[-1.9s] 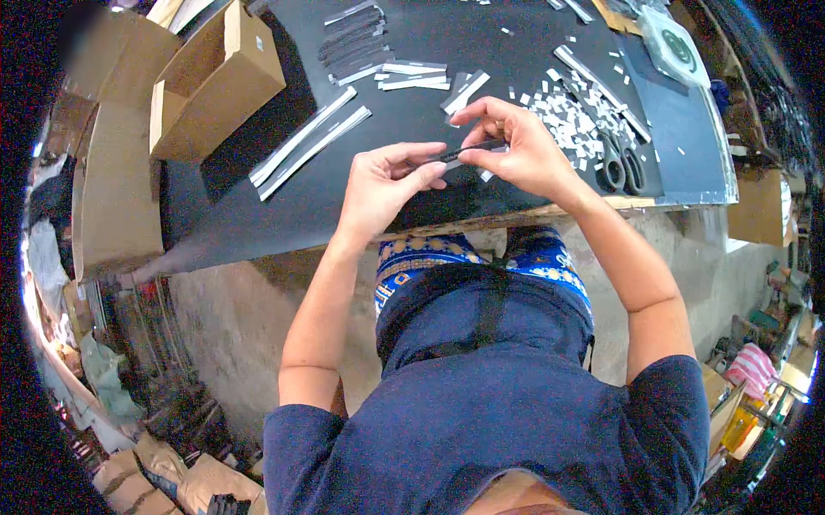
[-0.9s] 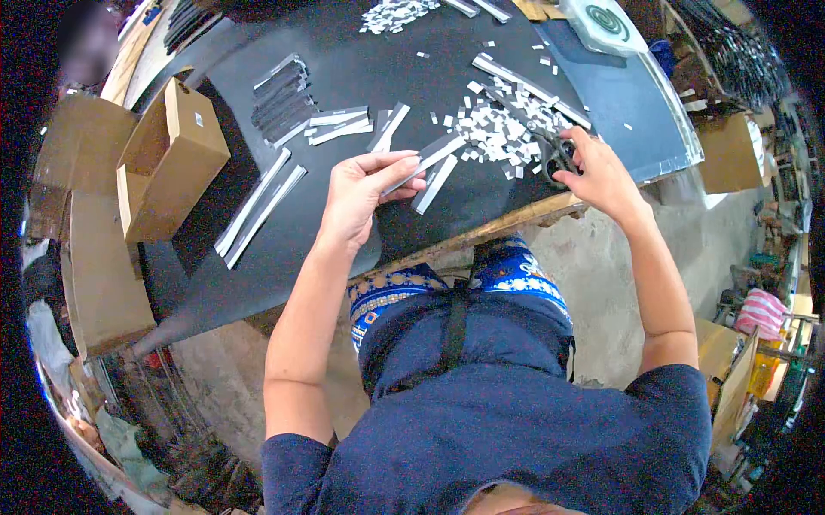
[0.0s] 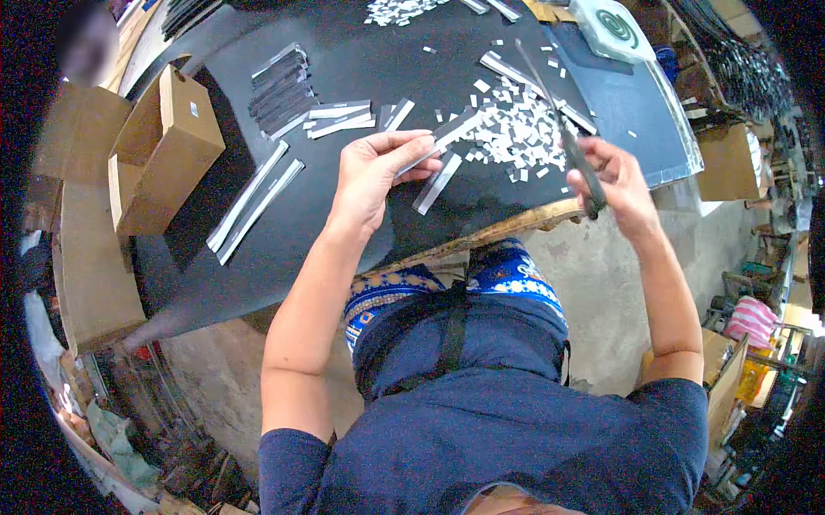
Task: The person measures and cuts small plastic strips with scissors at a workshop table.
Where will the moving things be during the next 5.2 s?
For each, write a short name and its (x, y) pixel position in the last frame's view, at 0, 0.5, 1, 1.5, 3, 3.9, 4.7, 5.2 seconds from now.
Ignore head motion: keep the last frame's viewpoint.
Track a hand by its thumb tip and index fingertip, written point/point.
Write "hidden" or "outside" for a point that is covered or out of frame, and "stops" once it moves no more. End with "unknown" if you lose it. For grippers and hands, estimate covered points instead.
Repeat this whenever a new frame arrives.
black-handled scissors: (572, 147) (513, 195) (510, 192) (512, 190) (510, 186) (536, 164) (542, 157) (541, 215)
small stack of short grey-and-white strips: (441, 139) (442, 151) (450, 151) (453, 152) (450, 152) (470, 171) (493, 158) (462, 193)
left hand: (426, 140)/(428, 138) (434, 145)/(436, 142) (437, 149)/(440, 145) (439, 148)/(442, 144) (441, 146)/(445, 144) (464, 165)/(463, 163) (468, 123)/(481, 117) (478, 154)/(488, 161)
right hand: (566, 173)/(563, 153) (503, 227)/(502, 203) (499, 219)/(501, 196) (501, 218)/(502, 194) (502, 216)/(501, 192) (517, 186)/(522, 149) (509, 174)/(526, 144) (522, 243)/(526, 212)

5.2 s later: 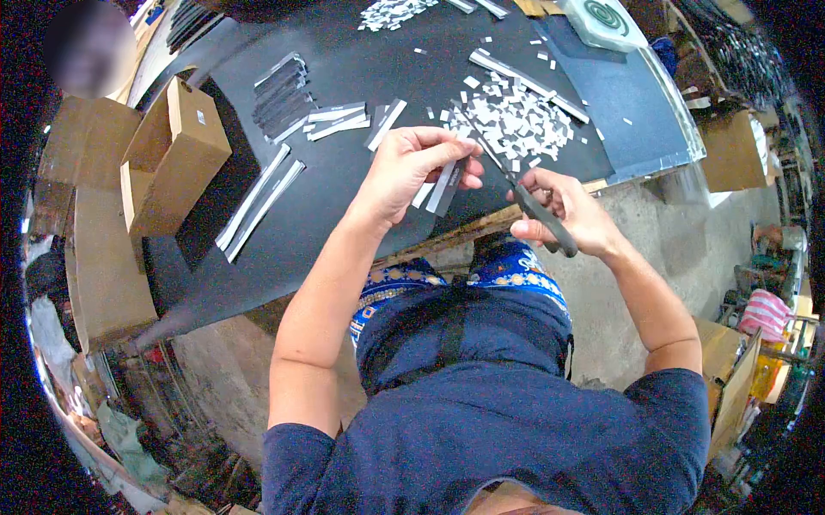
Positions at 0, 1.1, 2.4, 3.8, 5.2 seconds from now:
black-handled scissors: (526, 200) (531, 190) (550, 161) (560, 146) (560, 146)
small stack of short grey-and-white strips: (449, 183) (455, 176) (391, 166) (397, 194) (385, 200)
left hand: (462, 144)/(473, 150) (483, 150)/(490, 157) (359, 167)/(365, 167) (372, 193)/(379, 187) (359, 189)/(378, 188)
right hand: (509, 229)/(515, 199) (515, 217)/(522, 192) (523, 147)/(524, 131) (422, 193)/(411, 177) (398, 205)/(391, 190)

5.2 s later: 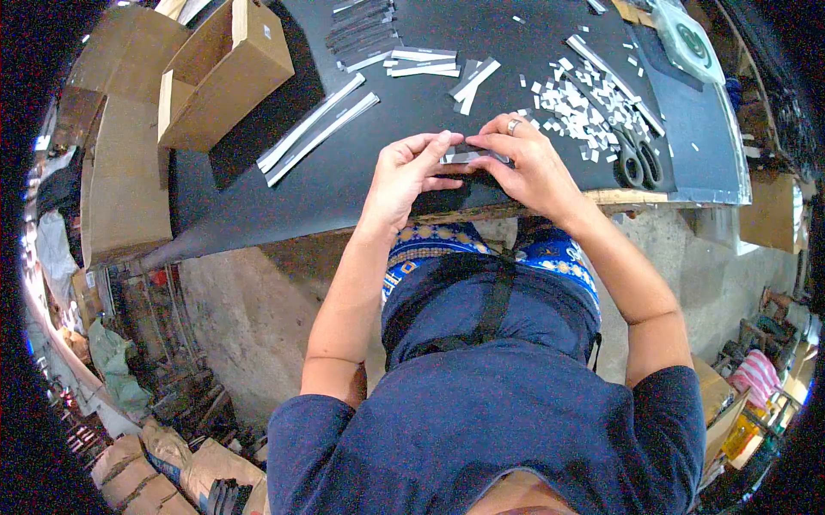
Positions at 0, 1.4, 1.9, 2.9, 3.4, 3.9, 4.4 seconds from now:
small stack of short grey-and-white strips: (467, 153) (471, 156) (473, 152) (469, 194) (497, 181) (492, 187) (486, 183)
short grey-and-white strip: hidden hidden hidden (520, 152) (513, 160) (512, 173) hidden
short grey-and-white strip: (476, 80) (476, 80) (476, 80) (476, 80) (476, 80) (471, 85) (485, 154)
left hand: (444, 135)/(460, 140) (457, 155)/(464, 136) (463, 155)/(464, 141) (446, 191)/(445, 180) (472, 174)/(478, 163) (479, 175)/(483, 162) (470, 173)/(472, 145)
right hand: (480, 162)/(476, 145) (478, 167)/(475, 149) (484, 156)/(486, 153) (520, 147)/(504, 129) (517, 156)/(516, 144) (488, 98)/(473, 84) (517, 163)/(515, 141)

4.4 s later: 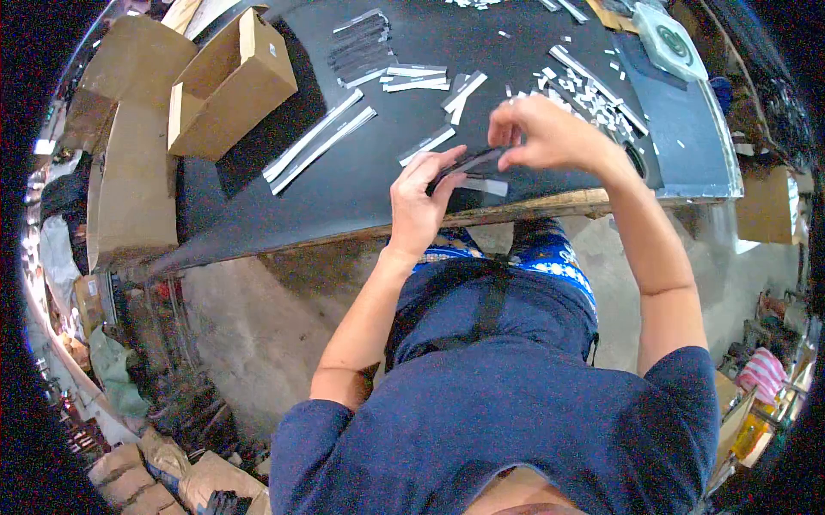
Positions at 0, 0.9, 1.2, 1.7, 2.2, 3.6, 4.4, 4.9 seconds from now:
small stack of short grey-and-white strips: (476, 185) (479, 177) (479, 179) (480, 178) (471, 181) (489, 176) (487, 176) (429, 86)
short grey-and-white strip: (465, 91) (465, 93) (457, 92) (466, 107) (463, 161) hidden hidden hidden
short grey-and-white strip: (416, 71) (416, 71) (416, 71) (416, 71) (416, 71) (409, 73) (402, 80) (427, 74)
left hand: (461, 177)/(461, 150) (463, 183)/(466, 172) (460, 184)/(466, 174) (462, 187)/(466, 173) (466, 184)/(465, 171) (468, 182)/(478, 172) (473, 180)/(479, 170) (424, 89)/(426, 77)
right hand: (504, 166)/(501, 145) (474, 97)/(452, 85) (467, 108)/(451, 93) (475, 115)/(469, 94) (485, 160)/(488, 147) (409, 86)/(416, 65) (414, 91)/(417, 75) (432, 77)/(436, 65)

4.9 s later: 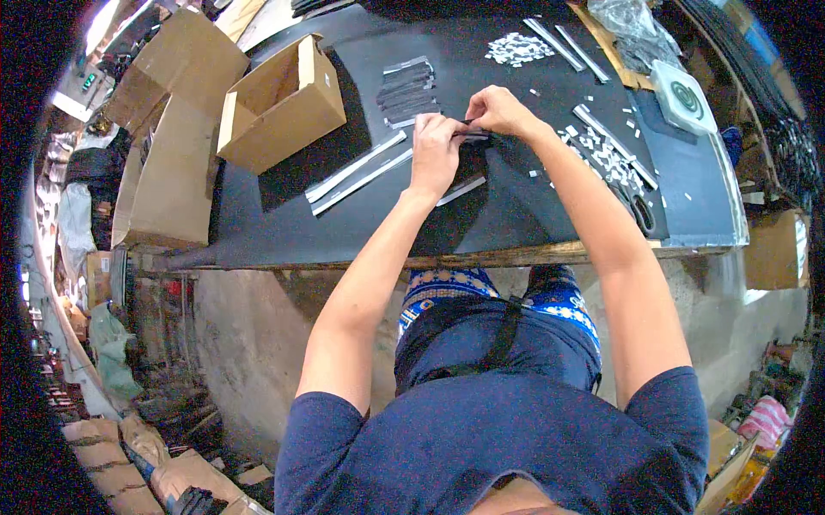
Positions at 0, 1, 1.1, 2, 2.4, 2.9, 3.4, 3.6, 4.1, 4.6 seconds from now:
small stack of short grey-and-white strips: (467, 136) (472, 124) (471, 127) (431, 118) (417, 121) (429, 119) stops
left hand: (462, 138)/(465, 128) (468, 131)/(470, 109) (466, 130)/(470, 116) (353, 151)/(350, 136) (367, 164)/(356, 143) (377, 175)/(372, 156) (398, 186)/(395, 161) (398, 189)/(396, 162) (391, 173)/(370, 145) (385, 171)/(363, 146)
right hand: (469, 127)/(473, 117) (508, 88)/(493, 82) (492, 94)/(482, 87) (454, 107)/(440, 101) (438, 110)/(434, 105) (474, 190)/(459, 170) (482, 212)/(464, 183) (484, 211)/(466, 180) (483, 211)/(467, 184) (476, 210)/(464, 189)

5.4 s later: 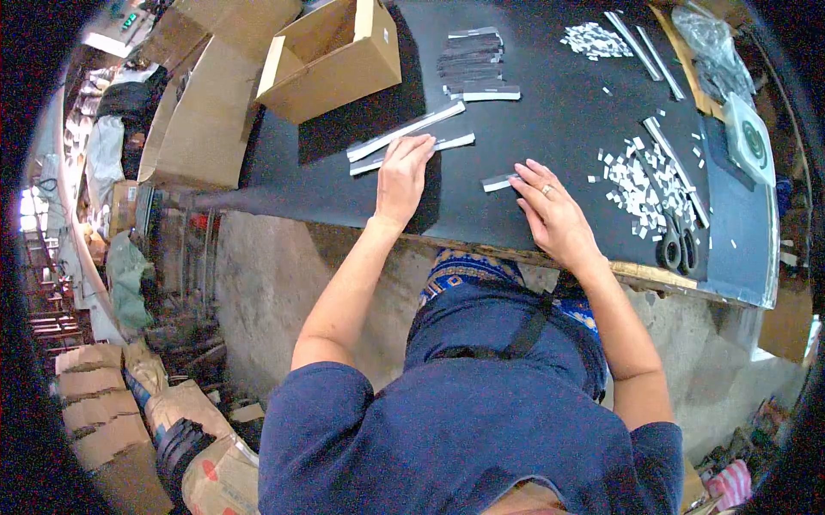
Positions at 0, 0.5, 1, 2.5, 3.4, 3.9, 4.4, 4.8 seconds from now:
small stack of short grey-and-white strips: (491, 94) (491, 94) (491, 94) (482, 102) (471, 83) stops
short grey-and-white template strip: (505, 182) (505, 182) (505, 182) (505, 182) (505, 182) (505, 182) (521, 190) (525, 191)
long grey-and-white strip: (411, 151) (418, 175) stops
long grey-and-white strip: (406, 129) (406, 129) (405, 133) (396, 147) stops
left hand: (430, 154)/(432, 140) (429, 152)/(422, 133) (416, 135)/(420, 126) (434, 182)/(436, 168) (430, 188)/(433, 170) (430, 182)/(423, 156) (431, 179)/(428, 158) (432, 180)/(426, 164)
right hand: (523, 204)/(517, 180) (536, 219)/(527, 195) (537, 217)/(528, 194) (499, 94)/(504, 88) (487, 75)/(492, 67) (495, 90)/(498, 79) (547, 194)/(548, 186) (535, 234)/(537, 228)

